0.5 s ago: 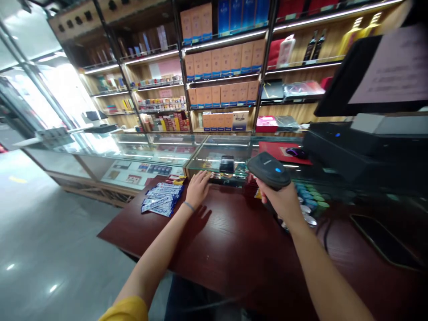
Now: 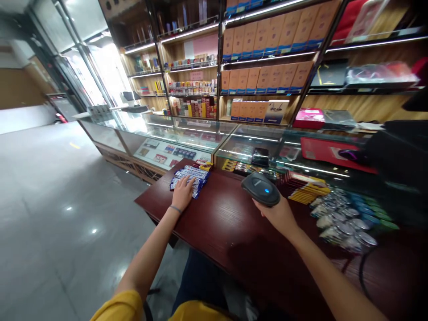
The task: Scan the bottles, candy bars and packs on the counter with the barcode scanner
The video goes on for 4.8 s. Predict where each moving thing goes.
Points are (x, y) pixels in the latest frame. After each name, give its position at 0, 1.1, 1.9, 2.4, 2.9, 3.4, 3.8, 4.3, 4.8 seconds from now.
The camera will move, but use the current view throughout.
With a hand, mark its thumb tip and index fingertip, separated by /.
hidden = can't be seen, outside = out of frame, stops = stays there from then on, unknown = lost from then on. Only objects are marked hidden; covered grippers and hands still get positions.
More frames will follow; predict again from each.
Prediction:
dark grey barcode scanner: (261, 189) (279, 181) (288, 177) (405, 171) outside outside outside (416, 172) (270, 185)
blue and white candy bar: (183, 190) (231, 171) (239, 176) (255, 183) (282, 199) (290, 204) (288, 202) (277, 198) (277, 198)
left hand: (192, 187)/(195, 178) (230, 170)/(226, 171) (241, 175)/(238, 171) (258, 184)/(257, 176) (270, 201)/(276, 195) (282, 204)/(286, 201) (291, 212)/(292, 204) (263, 197)/(266, 190) (189, 190)/(195, 183)
right hand: (253, 200)/(256, 192) (270, 190)/(274, 182) (279, 187)/(282, 182) (367, 177)/(372, 189) outside outside outside (368, 178)/(376, 188) (263, 197)/(268, 191)

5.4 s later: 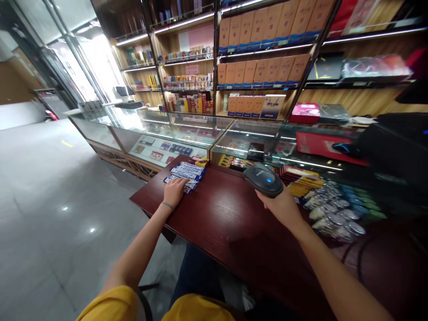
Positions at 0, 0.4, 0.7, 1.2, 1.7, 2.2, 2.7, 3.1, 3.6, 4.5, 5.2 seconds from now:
dark grey barcode scanner: (263, 180) (267, 178) (270, 177) (278, 175) (353, 161) (403, 161) (424, 161) (421, 162) (410, 162) (270, 177) (283, 173)
blue and white candy bar: (177, 185) (217, 163) (234, 174) (235, 174) (261, 182) (278, 197) (277, 198) (278, 198) (267, 195) stops
blue and white candy bar: hidden (177, 185) (177, 185) (177, 185) (177, 185) (177, 185) (177, 185) (177, 185) (177, 185) (179, 185) (213, 176)
left hand: (184, 185)/(190, 181) (218, 162)/(217, 162) (238, 173)/(235, 170) (238, 173)/(238, 169) (258, 189)/(264, 179) (275, 198)/(280, 196) (276, 198)/(283, 197) (276, 199)/(285, 198) (269, 196)/(278, 191) (177, 189)/(178, 180) (208, 179)/(211, 179)

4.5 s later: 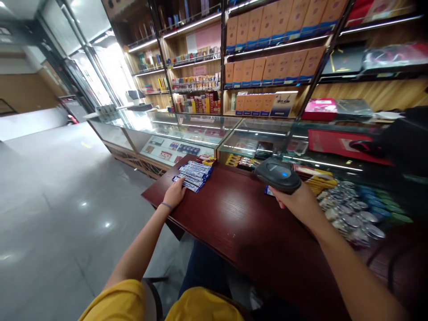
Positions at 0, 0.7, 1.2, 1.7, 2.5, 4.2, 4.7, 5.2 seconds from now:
dark grey barcode scanner: (278, 176) (290, 171) (285, 177) (283, 177) (409, 158) (317, 166) (263, 183) (266, 181)
blue and white candy bar: (187, 184) (218, 175) (242, 177) (242, 176) (288, 202) (282, 202) stops
left hand: (185, 187)/(186, 179) (214, 178)/(217, 178) (242, 174)/(245, 175) (244, 178)/(245, 174) (284, 202)/(292, 201) (220, 183)/(226, 177) (190, 179)/(195, 170) (193, 176)/(197, 174)
right hand: (268, 188)/(275, 189) (279, 183)/(284, 180) (283, 190)/(283, 172) (282, 189)/(282, 173) (371, 169)/(383, 182) (305, 174)/(311, 181) (259, 193)/(261, 182) (261, 192)/(263, 179)

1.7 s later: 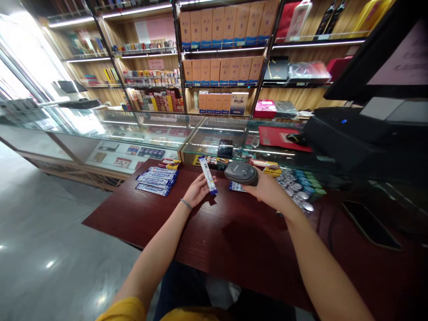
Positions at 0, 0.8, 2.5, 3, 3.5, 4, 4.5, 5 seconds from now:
dark grey barcode scanner: (241, 174) (322, 150) (265, 162) (225, 183) (227, 181) (246, 167) (237, 178) (275, 157)
blue and white candy bar: (208, 176) (251, 193) (245, 193) stops
blue and white candy bar: (151, 189) (151, 189) (151, 189) (151, 189) (151, 190) (198, 170) (208, 176) (218, 176)
left hand: (208, 179)/(209, 174) (245, 195)/(251, 193) (186, 188)/(191, 180) (151, 189)/(157, 178) (153, 186)/(158, 183) (200, 168)/(199, 168) (211, 174)/(211, 173) (217, 180)/(218, 173)
right hand: (241, 186)/(240, 170) (301, 161)/(309, 171) (257, 170)/(262, 176) (222, 193)/(223, 182) (223, 192)/(224, 178) (240, 180)/(241, 166) (238, 190)/(235, 173) (265, 169)/(268, 161)

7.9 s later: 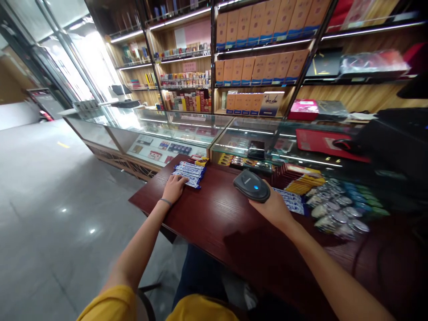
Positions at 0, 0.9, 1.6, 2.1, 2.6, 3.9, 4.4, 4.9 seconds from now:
dark grey barcode scanner: (251, 186) (271, 180) (300, 168) (370, 159) hidden (246, 190) (253, 187) (271, 179)
blue and white candy bar: (185, 181) (236, 175) (239, 172) (291, 210) stops
blue and white candy bar: hidden (183, 182) (183, 182) (183, 182) (183, 182) (185, 181) (191, 176) (230, 171)
left hand: (183, 183)/(188, 181) (238, 178)/(236, 172) (239, 175)/(237, 171) (279, 209)/(285, 210) (281, 210)/(288, 209) (182, 184)/(184, 178) (187, 177)/(188, 180) (227, 168)/(231, 170)
right hand: (249, 198)/(251, 188) (272, 195)/(271, 178) (296, 181)/(298, 166) (347, 174)/(351, 166) unknown

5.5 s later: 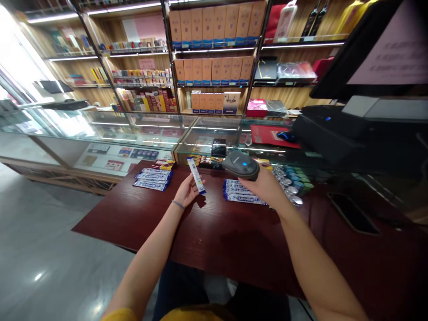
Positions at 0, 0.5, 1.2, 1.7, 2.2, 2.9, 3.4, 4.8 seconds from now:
dark grey barcode scanner: (241, 166) (304, 147) (322, 146) (311, 146) (259, 167) (215, 184) (214, 184) (239, 165)
blue and white candy bar: (197, 176) (240, 178) (253, 183) (250, 183) (235, 182) stops
blue and white candy bar: (148, 185) (148, 185) (148, 185) (148, 185) (148, 185) (148, 185) (151, 186) (197, 174)
left hand: (193, 173)/(199, 175) (228, 183)/(232, 178) (241, 184)/(244, 183) (237, 183)/(240, 180) (188, 179)/(193, 176) (154, 186)/(157, 176) (154, 186)/(158, 182) (197, 176)/(199, 172)
right hand: (239, 178)/(238, 164) (286, 159)/(294, 165) (300, 157)/(307, 164) (291, 159)/(296, 166) unknown

